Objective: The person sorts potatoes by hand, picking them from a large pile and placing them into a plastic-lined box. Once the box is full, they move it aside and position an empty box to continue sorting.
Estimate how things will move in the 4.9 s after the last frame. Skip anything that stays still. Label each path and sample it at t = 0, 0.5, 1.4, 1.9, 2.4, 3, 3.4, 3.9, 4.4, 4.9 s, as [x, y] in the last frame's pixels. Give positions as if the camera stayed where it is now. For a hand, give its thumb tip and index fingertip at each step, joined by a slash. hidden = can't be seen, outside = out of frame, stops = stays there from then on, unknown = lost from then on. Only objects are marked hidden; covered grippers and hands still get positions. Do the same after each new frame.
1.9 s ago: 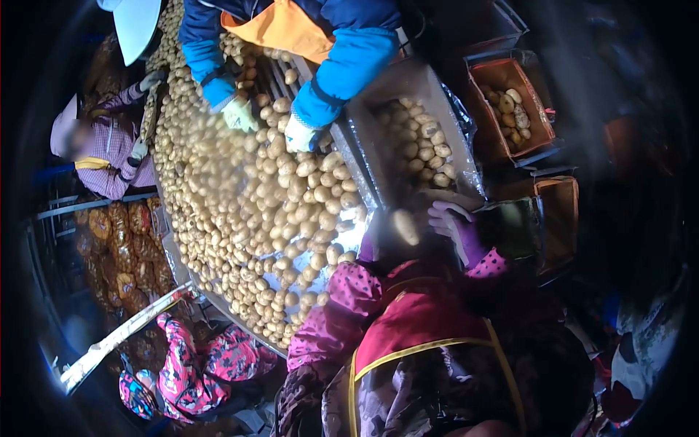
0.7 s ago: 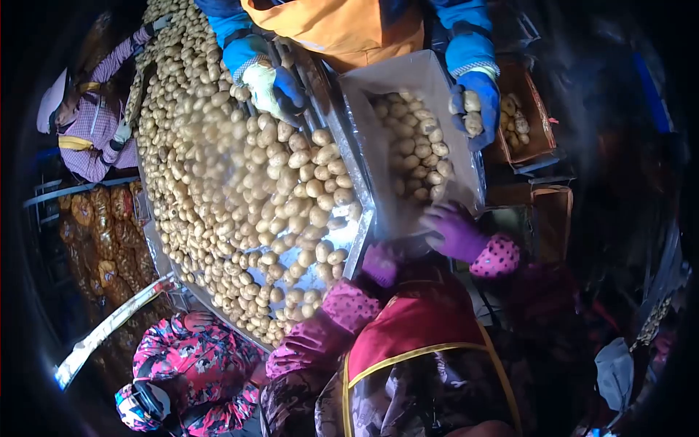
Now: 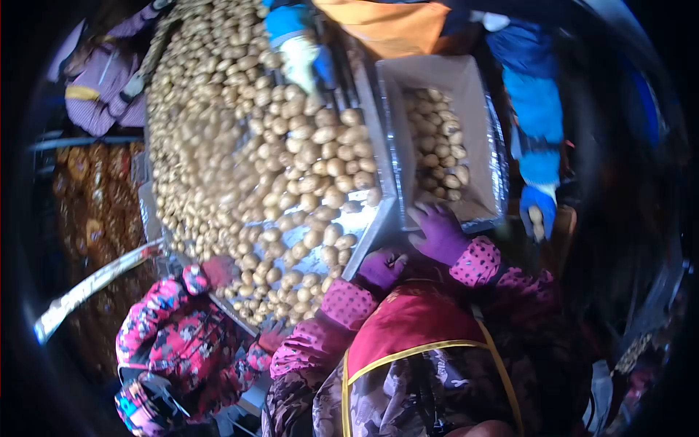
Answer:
plastic-lined cardboard box: [441, 144] [401, 184] stops
left hand: [402, 260]/[401, 255] [350, 289]/[336, 269] [305, 316]/[291, 309] [319, 315]/[302, 304] [308, 323]/[293, 317] [282, 294]/[266, 293] [316, 307]/[298, 292] [289, 327]/[274, 328] [294, 314]/[277, 311] [286, 301]/[269, 295]
right hand: [413, 239]/[413, 218] [357, 237]/[344, 218] [296, 297]/[282, 292] [308, 285]/[290, 275] [308, 313]/[289, 311] [294, 281]/[278, 273] [309, 271]/[291, 259] [274, 303]/[257, 298] [261, 293]/[243, 286] [316, 281]/[296, 268]

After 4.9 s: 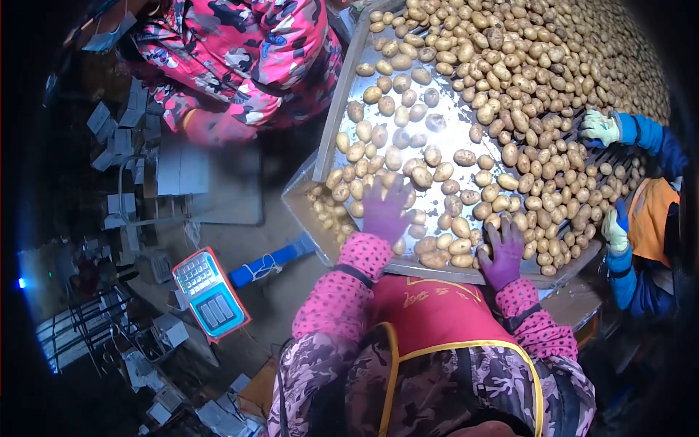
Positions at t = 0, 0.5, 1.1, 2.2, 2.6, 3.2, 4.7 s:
left hand: [413, 217]/[411, 191] [383, 261]/[372, 236] [394, 259]/[378, 234] [433, 268]/[441, 240] [406, 229]/[403, 201] [421, 195]/[417, 162] [494, 239]/[511, 216]
right hand: [477, 254]/[483, 228] [447, 234]/[446, 213] [436, 227]/[437, 203] [495, 258]/[506, 235] [498, 259]/[510, 237] [498, 262]/[511, 243] [527, 280]/[533, 274]

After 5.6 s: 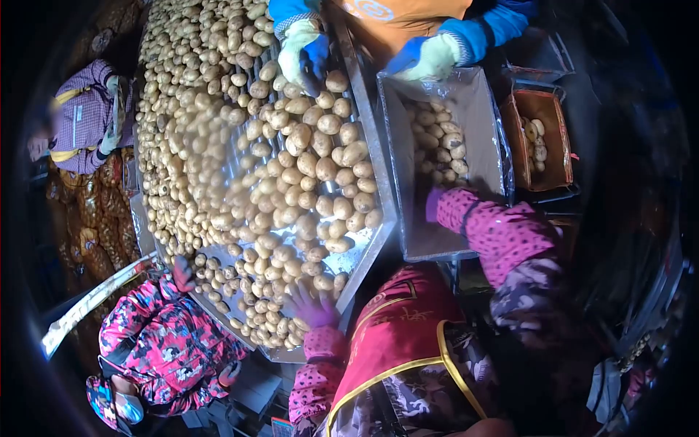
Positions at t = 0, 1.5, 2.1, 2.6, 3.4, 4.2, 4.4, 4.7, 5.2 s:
plastic-lined cardboard box: [446, 162] [446, 162] [446, 162] [455, 169] [457, 147] [461, 160] [459, 158] [450, 152] [450, 152]
left hand: [323, 291]/[299, 280] [322, 293]/[300, 283] [317, 306]/[299, 293] [316, 306]/[303, 294] [319, 292]/[298, 277] [317, 295]/[296, 281] [317, 297]/[295, 283] [316, 300]/[296, 289] [318, 307]/[295, 295]
right hand: [425, 215]/[422, 205] [343, 303]/[347, 297] [329, 320]/[327, 308] [437, 266]/[444, 234] [476, 223]/[483, 216] [461, 267]/[466, 249] [459, 271]/[464, 263] [460, 199]/[462, 193] [419, 190]/[423, 186]

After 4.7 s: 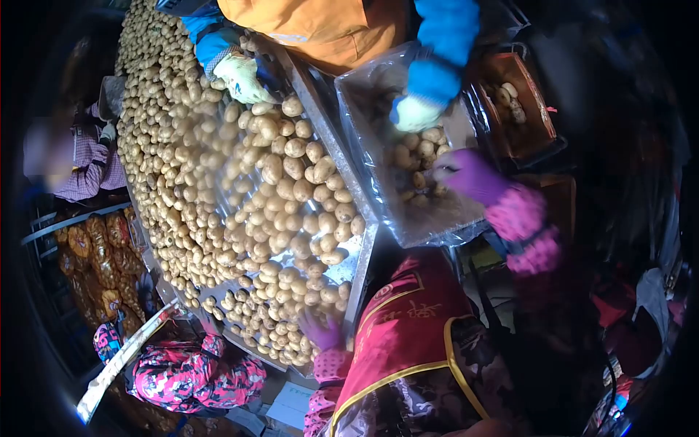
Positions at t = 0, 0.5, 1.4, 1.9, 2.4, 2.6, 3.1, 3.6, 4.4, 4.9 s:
left hand: [327, 312]/[306, 306] [331, 319]/[307, 312] [298, 266]/[306, 256] [330, 275]/[299, 264] stops
right hand: [433, 186]/[434, 180] [402, 186]/[406, 181] [409, 152]/[412, 142] [383, 145]/[381, 124] [392, 167]/[386, 147] [381, 125]/[379, 107] [390, 130]/[385, 119] [402, 112]/[405, 95] [392, 133]/[392, 124] [407, 132]/[407, 122]

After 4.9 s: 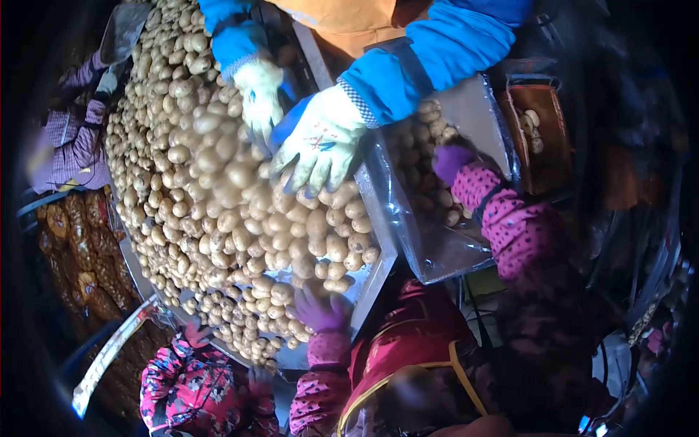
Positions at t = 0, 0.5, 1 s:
right hand: [429, 150]/[431, 139] [418, 124]/[423, 115] [455, 178]/[444, 175]

